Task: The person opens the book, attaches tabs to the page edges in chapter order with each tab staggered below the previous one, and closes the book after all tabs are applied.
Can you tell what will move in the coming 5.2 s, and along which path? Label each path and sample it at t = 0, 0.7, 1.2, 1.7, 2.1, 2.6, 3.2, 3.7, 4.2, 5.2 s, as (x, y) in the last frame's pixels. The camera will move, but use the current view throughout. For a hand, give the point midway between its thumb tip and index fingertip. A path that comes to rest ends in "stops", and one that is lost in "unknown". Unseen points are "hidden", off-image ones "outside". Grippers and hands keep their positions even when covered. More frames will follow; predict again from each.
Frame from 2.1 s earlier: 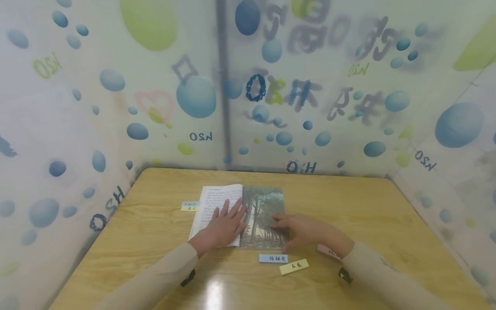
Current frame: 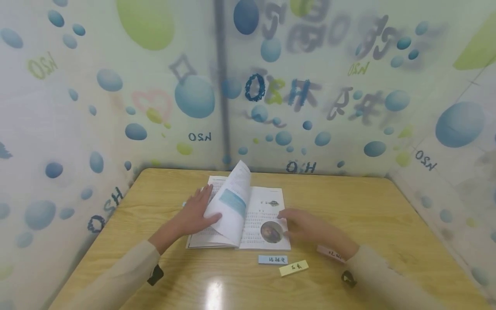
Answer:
left hand: (212, 199) (223, 210) (242, 222) (241, 212) (244, 197) (242, 189) (246, 195) (246, 203) (246, 212) (247, 221)
right hand: (277, 226) (265, 239) (264, 242) (267, 241) (266, 241) (266, 241) (267, 241) (267, 241) (267, 241) (302, 229)

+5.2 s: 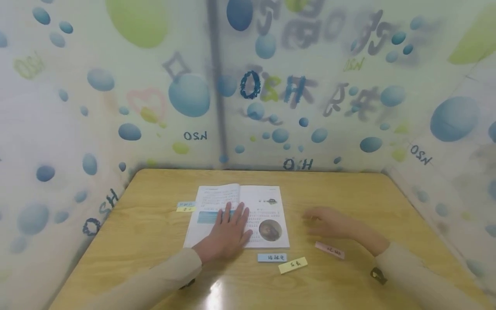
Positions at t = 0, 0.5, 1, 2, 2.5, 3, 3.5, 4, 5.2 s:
pink sticky tab pad: (329, 251) (329, 248) (330, 247) (297, 218) (285, 215) (281, 220) (280, 221) (278, 221) (275, 222)
right hand: (300, 226) (327, 252) (331, 253) (298, 223) (285, 220) (280, 224) (277, 224) stops

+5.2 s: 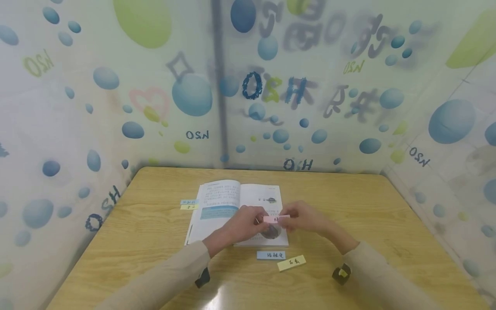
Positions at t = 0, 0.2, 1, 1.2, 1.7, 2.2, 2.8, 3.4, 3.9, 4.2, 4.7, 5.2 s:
pink sticky tab pad: (275, 220) (275, 220) (273, 222) (273, 222) (271, 222) (272, 221) (273, 220) (295, 236) (324, 255) (329, 261) (325, 264) (325, 264)
single pink sticky tab: hidden hidden hidden hidden (279, 217) (279, 214) (291, 199) (306, 198) (303, 198) stops
left hand: (265, 224) (265, 224) (265, 226) (265, 226) (265, 226) (266, 225) (264, 225) (284, 239) (313, 257) (317, 261) (300, 247) (266, 223)
right hand: (275, 223) (274, 224) (274, 224) (273, 224) (271, 223) (269, 221) (286, 205) (303, 203) stops

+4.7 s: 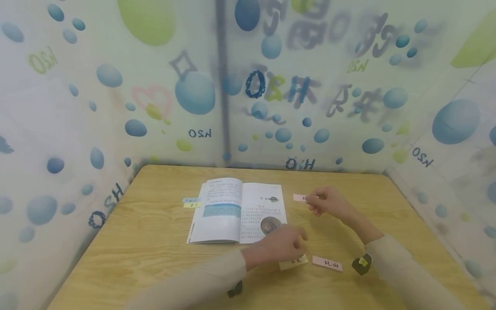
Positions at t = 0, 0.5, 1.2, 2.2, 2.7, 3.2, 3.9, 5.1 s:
single pink sticky tab: (305, 198) (304, 198) (298, 200) (287, 211) stops
left hand: (302, 246) (268, 222) (255, 226) (261, 221) (273, 208) (275, 199) (276, 199) (276, 203)
right hand: (302, 201) (302, 202) (294, 203) (291, 214) (290, 214) (290, 214) (290, 214) (292, 218)

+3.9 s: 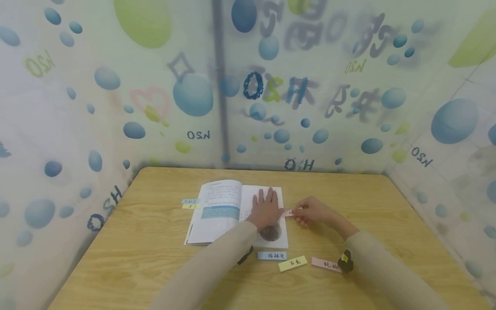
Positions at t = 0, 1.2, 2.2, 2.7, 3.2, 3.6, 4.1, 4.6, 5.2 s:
left hand: (275, 200) (275, 204) (252, 225) (237, 230) (228, 230) (225, 229) unknown
right hand: (289, 215) (291, 219) (279, 205) (265, 232) (268, 238) (267, 239) (268, 235) stops

